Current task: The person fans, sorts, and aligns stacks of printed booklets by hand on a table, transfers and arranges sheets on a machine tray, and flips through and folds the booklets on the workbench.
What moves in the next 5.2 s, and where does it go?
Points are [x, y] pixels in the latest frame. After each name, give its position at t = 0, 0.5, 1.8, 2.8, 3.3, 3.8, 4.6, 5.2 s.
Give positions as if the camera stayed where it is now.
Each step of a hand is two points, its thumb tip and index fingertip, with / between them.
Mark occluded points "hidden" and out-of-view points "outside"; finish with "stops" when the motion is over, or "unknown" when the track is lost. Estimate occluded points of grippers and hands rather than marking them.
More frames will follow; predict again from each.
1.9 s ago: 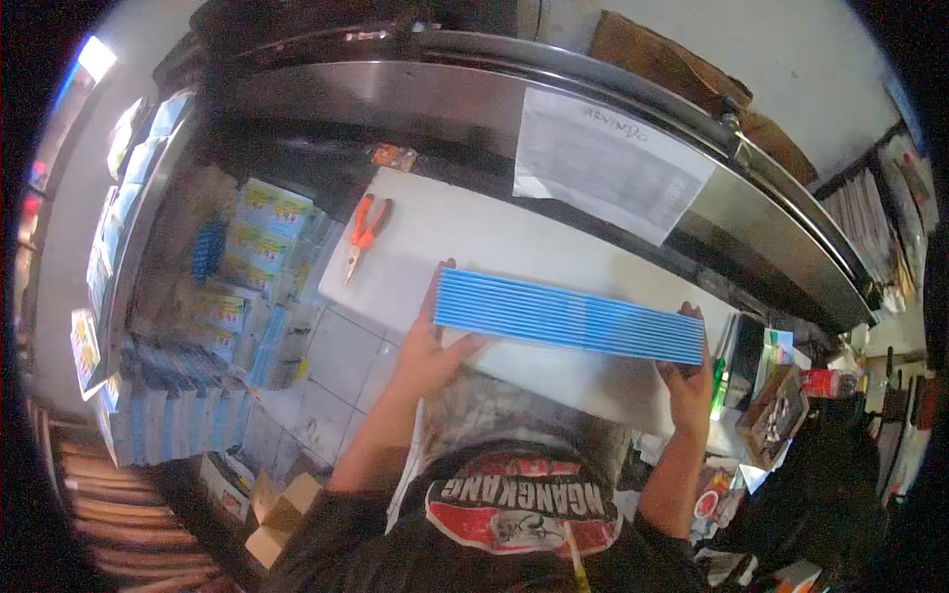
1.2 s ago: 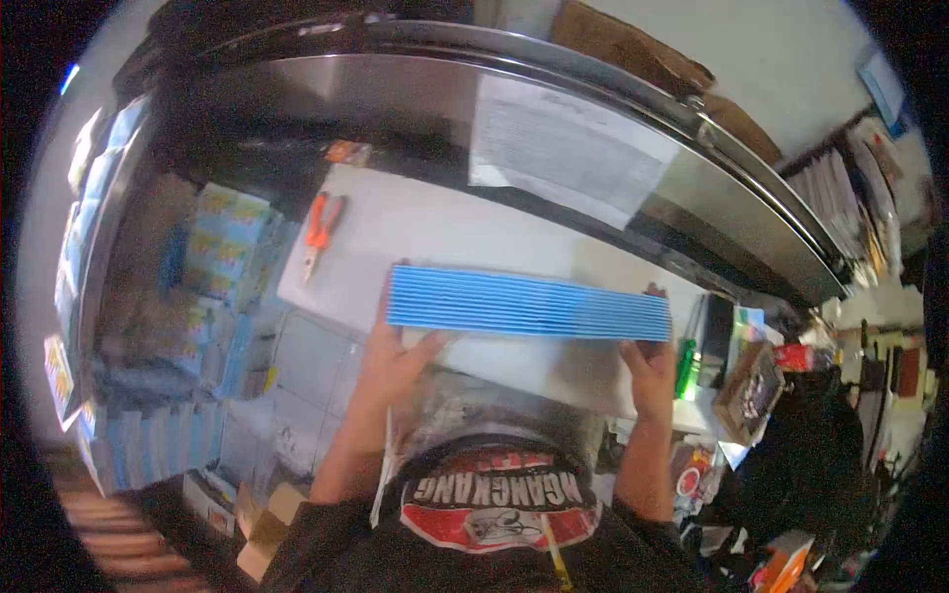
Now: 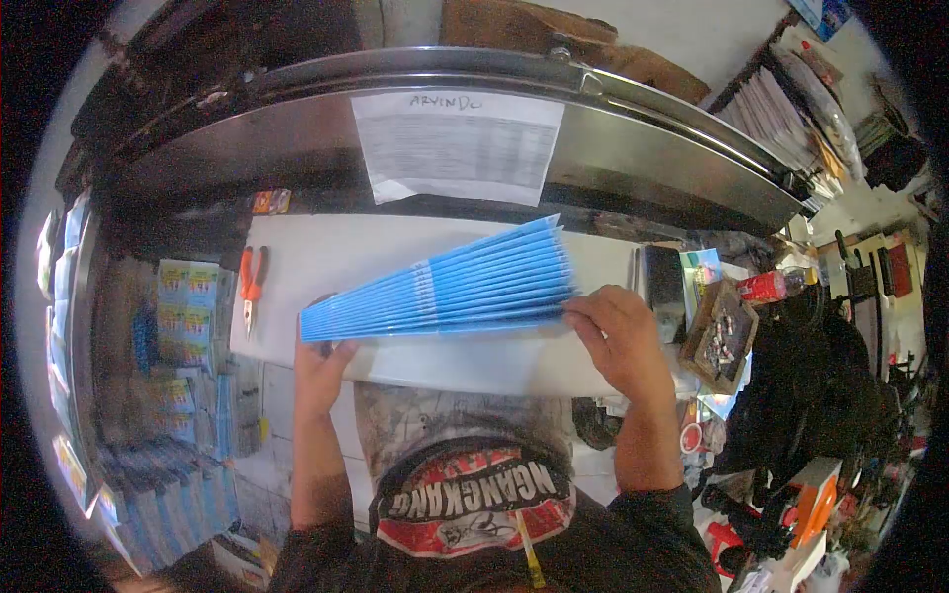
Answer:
thick stack of blue booklets: [437, 291] [435, 292] [439, 295] [448, 324] [444, 325] [439, 312] [450, 321] [451, 313]
thin bunch of blue booklets: hidden hidden hidden hidden hidden [464, 101] [443, 277] [440, 261]
left hand: [355, 341]/[333, 305] [355, 342]/[334, 305] [360, 351]/[335, 307] [350, 345]/[343, 322] [352, 344]/[341, 320] [356, 345]/[342, 319] [359, 339]/[341, 305] [368, 342]/[353, 313]
right hand: [570, 325]/[575, 312] [554, 329]/[565, 313] [593, 329]/[588, 319] [545, 227]/[545, 206] [562, 354]/[565, 348] [654, 146]/[640, 111] [544, 252]/[528, 216] [446, 429]/[417, 354]

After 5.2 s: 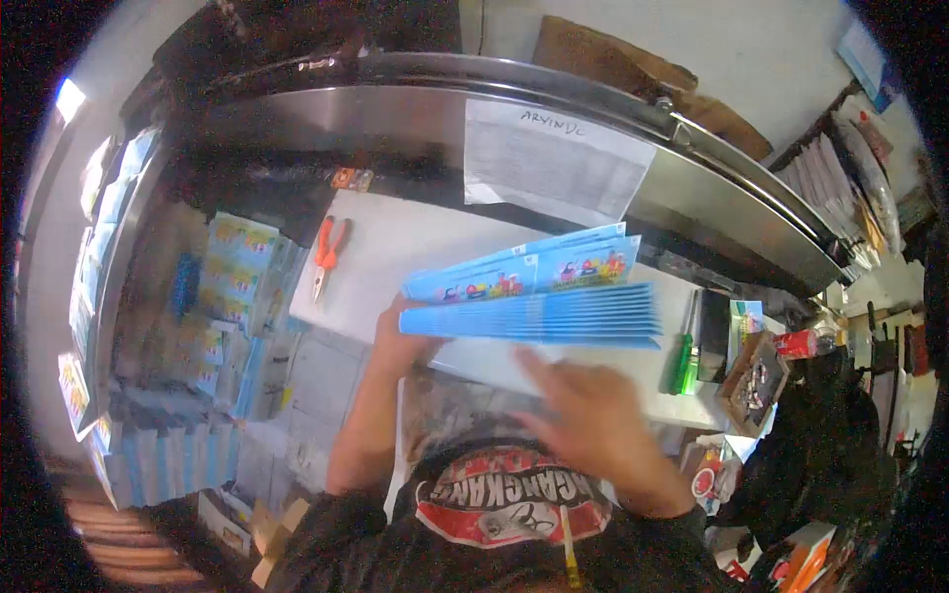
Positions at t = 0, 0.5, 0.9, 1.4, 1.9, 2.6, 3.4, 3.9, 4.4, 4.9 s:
thick stack of blue booklets: [531, 317] [531, 336] [531, 325] [527, 328] [529, 327] [524, 330] [543, 334] [558, 341] [556, 330] [560, 317]
thin bunch of blue booklets: [526, 268] [537, 284] [538, 276] [531, 276] [501, 267] [418, 260] stops
left hand: [447, 330]/[436, 300] [445, 342]/[443, 322] [452, 342]/[443, 317] [452, 343]/[444, 316] [431, 352]/[422, 303] [420, 353]/[371, 284] [460, 358]/[440, 312] [463, 349]/[443, 320] [462, 341]/[448, 308] [459, 327]/[444, 293]
right hand: [528, 419]/[525, 343] [487, 396]/[499, 327] [482, 364]/[498, 303] [476, 365]/[487, 307] [472, 358]/[491, 316] [629, 389]/[606, 320] [621, 375]/[663, 311] [645, 361]/[658, 330] [636, 352]/[649, 332] [645, 346]/[663, 321]

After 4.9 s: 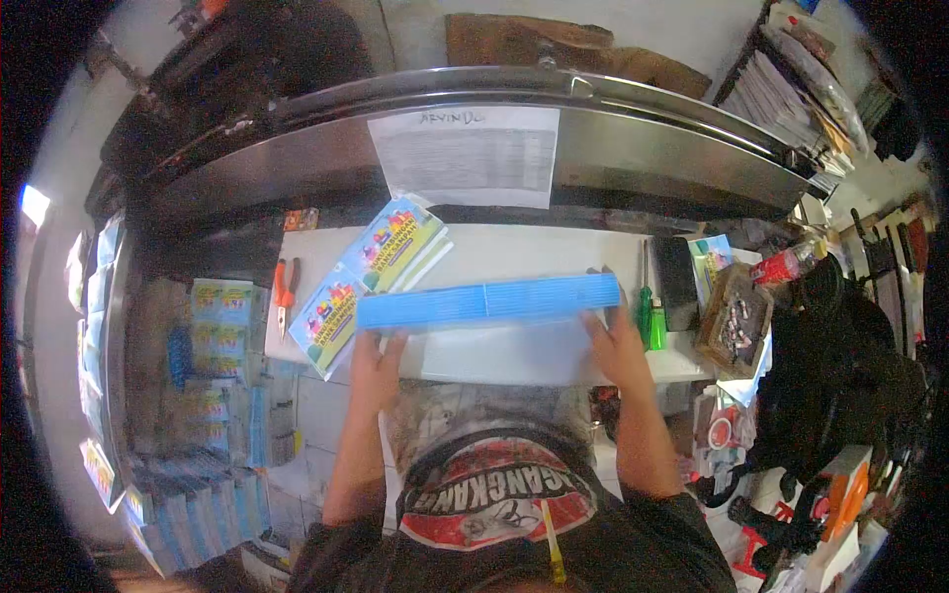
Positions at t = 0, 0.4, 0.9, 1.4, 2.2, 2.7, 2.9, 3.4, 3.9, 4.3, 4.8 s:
thick stack of blue booklets: [488, 301] [479, 325] [462, 309] [510, 330] [475, 323] [483, 337] [485, 337] [490, 325] stops
left hand: [398, 332]/[379, 304] [387, 335]/[372, 309] [374, 370]/[347, 337] [484, 402]/[446, 338] [395, 352]/[377, 320] [398, 347]/[373, 316] [399, 344]/[375, 311] [410, 327]/[389, 301] stops
right hand: [585, 310]/[601, 279] [582, 317]/[591, 298] [586, 302]/[622, 269] [565, 366]/[571, 313] [573, 332]/[593, 269] [582, 315]/[591, 286] [577, 316]/[584, 288] [569, 308]/[579, 287] stops

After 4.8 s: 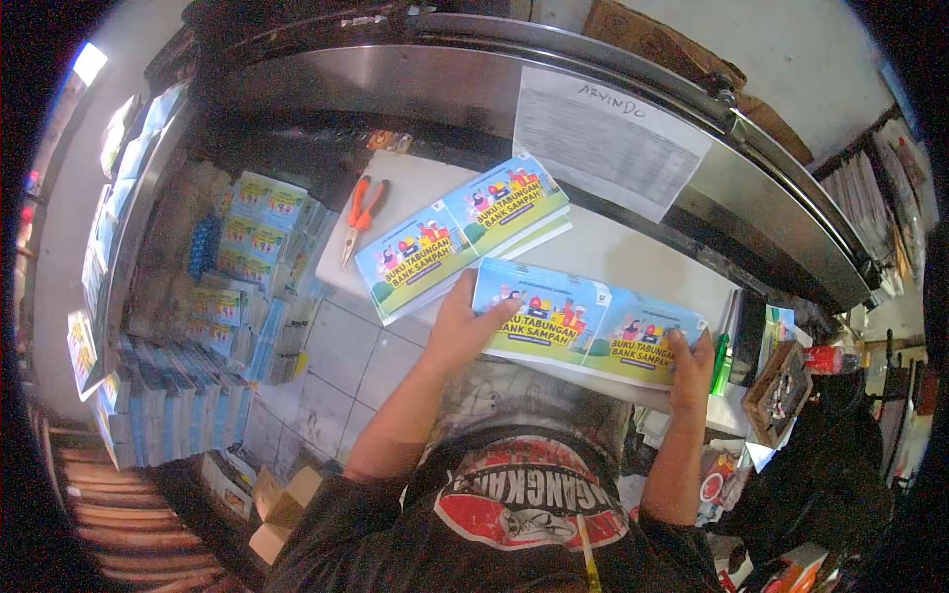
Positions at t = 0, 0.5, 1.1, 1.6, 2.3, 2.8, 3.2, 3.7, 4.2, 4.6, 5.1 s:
thick stack of blue booklets: [596, 322] [594, 323] [596, 327] [595, 328] [596, 327] [596, 328] [595, 326] [596, 325] [635, 313] [619, 303] [577, 295]
left hand: [513, 302]/[494, 269] [518, 307]/[492, 264] [514, 303]/[497, 271] [515, 301]/[497, 266] [517, 302]/[500, 266] [517, 301]/[498, 264] [514, 300]/[491, 266] [516, 300]/[491, 268] [554, 290]/[536, 281] [470, 235]/[452, 229] [391, 272]/[371, 293]
right hand: [673, 332]/[681, 316] [675, 334]/[683, 318] [674, 332]/[679, 318] [672, 329]/[677, 314] [674, 329]/[679, 317] [673, 329]/[678, 317] [672, 329]/[679, 314] [673, 331]/[678, 316] [704, 303]/[726, 301] [633, 313]/[644, 298] [528, 198]/[535, 183]

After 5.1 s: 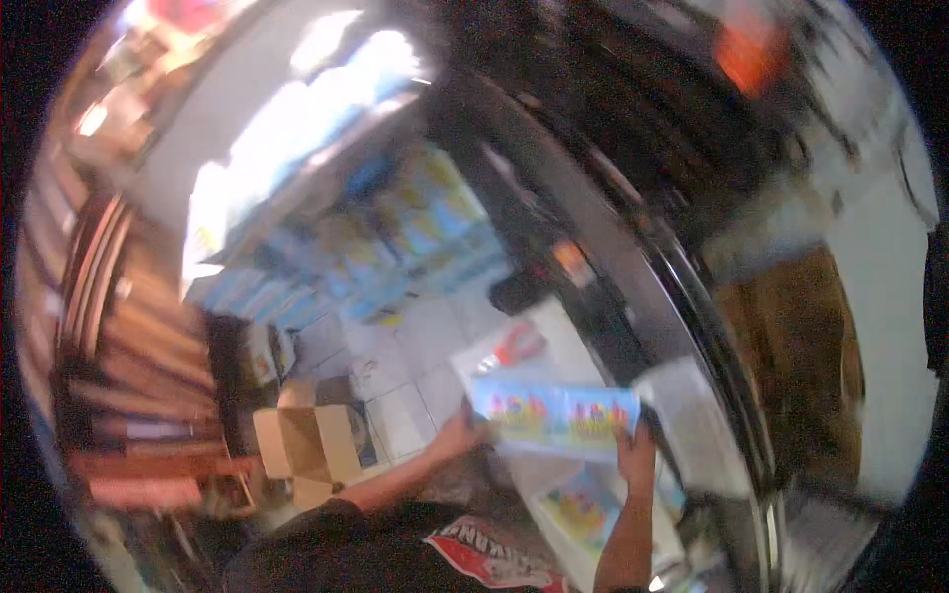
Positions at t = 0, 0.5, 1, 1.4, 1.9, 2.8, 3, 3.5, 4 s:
thin bunch of blue booklets: [555, 415] [449, 344] [284, 259] [285, 204] [282, 161] [253, 120] stops
blue booklet with colorful cover: hidden hidden hidden hidden [171, 189] [179, 213] [160, 210] [168, 174] [182, 160]
left hand: [495, 427]/[476, 412] [351, 359]/[363, 346] [230, 299]/[229, 296] [222, 227]/[220, 224] [222, 191]/[227, 188] [190, 229]/[190, 232] [171, 227]/[172, 229] [165, 202]/[170, 197] [170, 199]/[166, 194]
right hand: [614, 431]/[632, 415] [495, 362]/[513, 340] [300, 233]/[310, 217] [303, 176]/[314, 159] [303, 122]/[311, 107] [259, 103]/[258, 84] [223, 152]/[223, 139] [189, 152]/[192, 139] [219, 115]/[219, 109]

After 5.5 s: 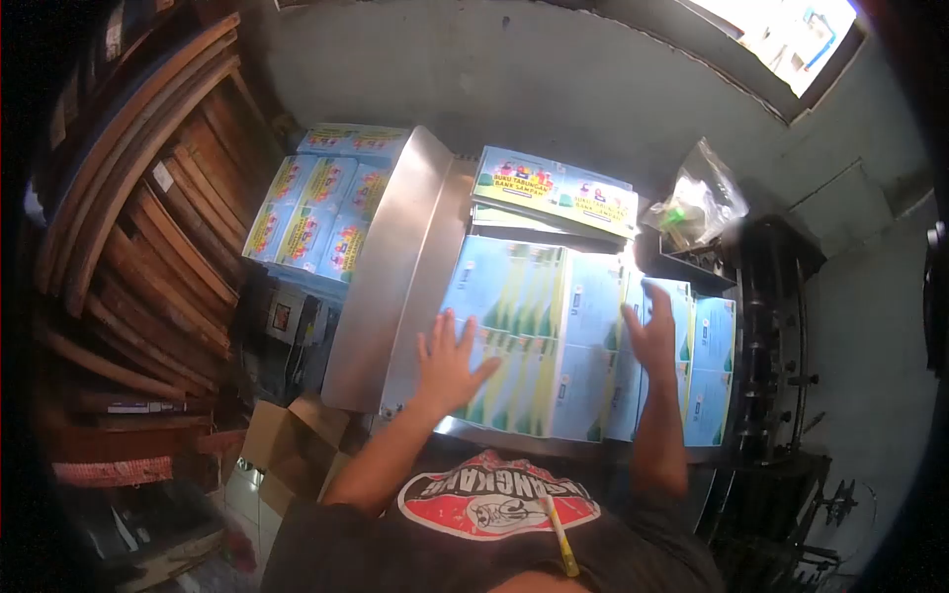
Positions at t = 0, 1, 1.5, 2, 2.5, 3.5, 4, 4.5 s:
bunch of light blue booklets: hidden hidden [465, 302] [439, 296] [401, 369] [443, 355] [453, 348] [452, 359]
bunch of light blue booklets: [504, 335] [550, 347] [590, 359] [576, 330] [556, 360] [517, 357] [532, 350] [510, 372]
left hand: [495, 362]/[468, 319] [512, 343]/[506, 326] [446, 296]/[453, 300] [407, 306]/[410, 305] [387, 369]/[384, 350] [430, 352]/[439, 356] [437, 340]/[442, 344] [418, 336]/[423, 349]
right hand: [627, 310]/[645, 285] [569, 369]/[577, 345] [613, 376]/[617, 357] [595, 347]/[607, 323] [487, 453]/[487, 396] [447, 438]/[468, 400] [527, 351]/[576, 327] [518, 355]/[500, 342]

